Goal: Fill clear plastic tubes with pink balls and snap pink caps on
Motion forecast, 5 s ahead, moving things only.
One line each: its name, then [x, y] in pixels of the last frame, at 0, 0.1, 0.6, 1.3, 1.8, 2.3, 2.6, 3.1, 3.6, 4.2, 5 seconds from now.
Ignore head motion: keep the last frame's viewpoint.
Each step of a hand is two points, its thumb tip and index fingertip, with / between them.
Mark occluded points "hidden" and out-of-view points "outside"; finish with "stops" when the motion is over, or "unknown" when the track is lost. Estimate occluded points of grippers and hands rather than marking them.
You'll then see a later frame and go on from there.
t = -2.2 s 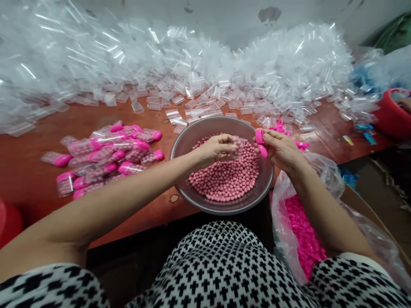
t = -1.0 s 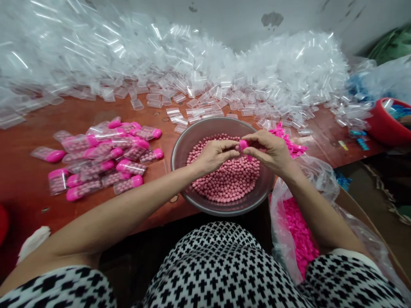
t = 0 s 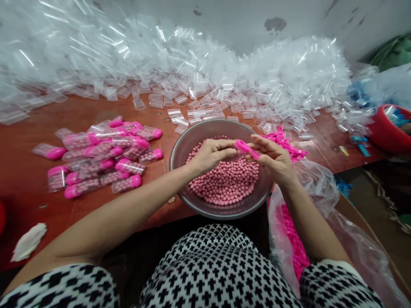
clear plastic tube: [236, 151] [235, 149] [237, 155] [230, 152] hidden hidden hidden hidden hidden hidden [142, 155]
pink flip cap: [244, 147] [243, 142] [243, 148] [232, 142] hidden hidden hidden hidden hidden hidden [154, 160]
clear plastic tube: hidden hidden hidden hidden [178, 130] [179, 122] [182, 118] [238, 166] [253, 152] [250, 156] [246, 155]
pink flip cap: hidden hidden hidden hidden hidden hidden hidden hidden hidden [285, 170] [274, 161]
left hand: [241, 153]/[244, 150] [241, 149]/[242, 145] [243, 155]/[245, 151] [223, 147]/[231, 141] [159, 131]/[161, 127] [179, 126]/[183, 126] [186, 126]/[190, 119] [234, 166]/[232, 170] [256, 157]/[250, 155] [251, 156]/[248, 151] [249, 156]/[247, 150]
right hand: [254, 158]/[249, 143] [262, 157]/[258, 142] [252, 137]/[240, 144] [240, 131]/[227, 138] [234, 143]/[232, 145] [231, 147]/[230, 150] [237, 139]/[236, 143] [306, 142]/[299, 146] [276, 162]/[273, 160] [283, 162]/[281, 169] [277, 164]/[273, 159]

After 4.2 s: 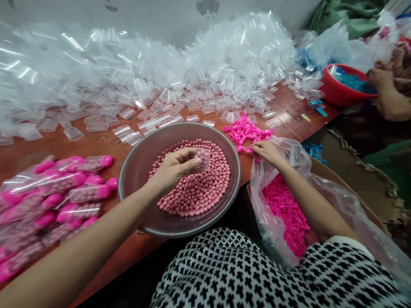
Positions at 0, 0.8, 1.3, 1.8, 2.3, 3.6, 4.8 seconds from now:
clear plastic tube: [202, 159] [199, 159] [205, 160] [197, 166] [188, 151] [92, 170] hidden
pink flip cap: [256, 155] [245, 150] [216, 148] [209, 160] [199, 141] [114, 158] hidden
left hand: [204, 159]/[204, 153] [201, 160]/[203, 152] [206, 166]/[209, 159] [202, 169]/[208, 167] [190, 153]/[197, 148] [93, 163]/[103, 162] [170, 149]/[171, 151]
right hand: [252, 148]/[252, 155] [247, 151]/[244, 148] [209, 161]/[205, 146] [199, 171]/[205, 166] [211, 163]/[208, 140] [197, 145]/[195, 145] [209, 151]/[205, 151]

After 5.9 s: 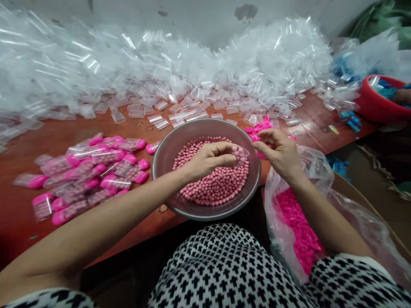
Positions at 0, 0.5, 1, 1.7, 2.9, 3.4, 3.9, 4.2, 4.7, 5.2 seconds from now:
clear plastic tube: [240, 153] [224, 147] [215, 146] [216, 148] [219, 156] [220, 159] [170, 141] [167, 147] [163, 155] hidden
pink flip cap: [261, 154] [230, 154] [236, 139] [214, 145] [223, 151] [220, 151] [173, 134] [164, 144] [152, 157] [152, 157]
clear plastic tube: hidden hidden hidden hidden hidden hidden hidden [150, 124] [161, 121] [181, 127]
left hand: [239, 157]/[240, 154] [217, 154]/[220, 151] [213, 151]/[216, 146] [213, 155]/[218, 149] [214, 158]/[220, 152] [212, 158]/[218, 152] [162, 146]/[170, 137] [138, 133]/[143, 131] [159, 124]/[163, 124] [180, 131]/[175, 124]
right hand: [253, 144]/[256, 139] [225, 156]/[231, 145] [233, 138]/[234, 136] [213, 151]/[209, 140] [230, 151]/[225, 142] [212, 150]/[209, 154] [213, 140]/[206, 142] [214, 139]/[215, 141] [211, 141]/[213, 144] [226, 137]/[225, 137]

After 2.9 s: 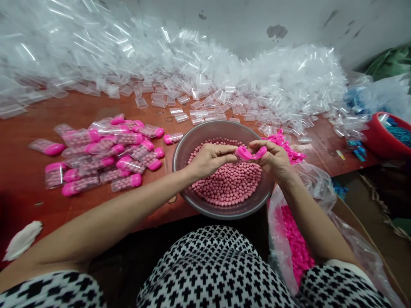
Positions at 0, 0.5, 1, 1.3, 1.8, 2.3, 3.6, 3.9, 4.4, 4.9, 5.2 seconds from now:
clear plastic tube: [238, 158] [238, 161] [196, 136] [188, 140] [176, 146] stops
pink flip cap: [247, 154] [243, 154] [203, 130] [190, 137] [170, 148] stops
clear plastic tube: hidden hidden hidden [177, 117] [183, 115] [216, 125] [255, 155] [244, 151] [245, 149] [248, 151] [245, 152]
pink flip cap: hidden hidden hidden hidden hidden hidden [262, 139] [266, 135] [261, 149] [256, 150] [257, 155]
left hand: [241, 159]/[244, 155] [237, 159]/[243, 155] [196, 138]/[201, 131] [165, 122]/[168, 121] [181, 117]/[183, 118] [212, 128]/[208, 121] [257, 161]/[251, 157] [248, 157]/[241, 156] [243, 154]/[247, 153] [249, 156]/[247, 155] [245, 156]/[246, 156]
right hand: [259, 155]/[250, 146] [242, 152]/[235, 154] [246, 143]/[233, 143] [241, 142]/[237, 143] [236, 143]/[235, 146] [255, 142]/[250, 142] [265, 141]/[262, 139] [266, 136]/[265, 134] [261, 148]/[255, 141] [255, 155]/[249, 146] [256, 160]/[247, 152]

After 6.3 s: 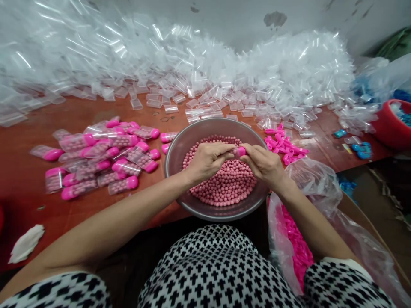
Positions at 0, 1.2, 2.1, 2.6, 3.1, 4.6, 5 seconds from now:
clear plastic tube: [234, 152] [236, 158] [234, 153] [234, 153] [149, 140] hidden hidden
pink flip cap: [241, 151] [242, 151] [241, 145] [239, 146] [159, 143] hidden hidden
clear plastic tube: hidden hidden hidden hidden hidden [211, 154] [242, 159]
left hand: [238, 154]/[241, 154] [236, 154]/[241, 148] [234, 150]/[240, 147] [235, 151]/[241, 153] [154, 127]/[160, 131] [209, 155]/[206, 157] [244, 161]/[239, 164]
right hand: [242, 157]/[234, 148] [244, 148]/[235, 151] [243, 137]/[232, 147] [238, 138]/[231, 147] [235, 140]/[231, 141] [298, 153]/[295, 154] [285, 154]/[289, 151]

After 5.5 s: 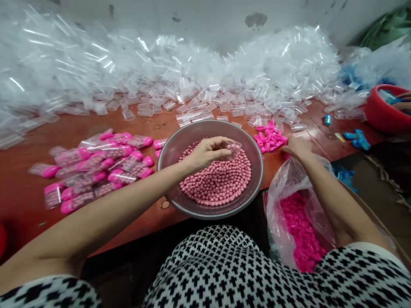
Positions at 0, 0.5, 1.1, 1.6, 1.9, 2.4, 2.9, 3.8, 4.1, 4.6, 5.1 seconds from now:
clear plastic tube: [232, 150] [227, 154] [222, 157] [224, 159] [221, 155] [220, 147] [224, 157] [142, 145] hidden hidden hidden
pink flip cap: [286, 152] [248, 143] [227, 155] [229, 158] [225, 153] [226, 140] [228, 149] [152, 141] hidden hidden hidden
clear plastic tube: hidden hidden hidden hidden hidden hidden hidden hidden [172, 115] [181, 112] [199, 147]
left hand: [237, 155]/[238, 149] [229, 157]/[234, 154] [225, 159]/[230, 161] [224, 161]/[232, 160] [222, 158]/[226, 162] [220, 146]/[225, 142] [223, 155]/[228, 152] [145, 137]/[152, 139] [172, 121]/[178, 117] [186, 117]/[189, 114] [199, 146]/[197, 151]
right hand: [282, 147]/[289, 145] [248, 148]/[244, 136] [229, 160]/[221, 155] [231, 162]/[221, 157] [234, 160]/[213, 146] [241, 153]/[232, 140] [227, 146]/[224, 153] [225, 142]/[221, 144] [220, 145]/[219, 146] [217, 146]/[217, 148] [260, 134]/[256, 133]

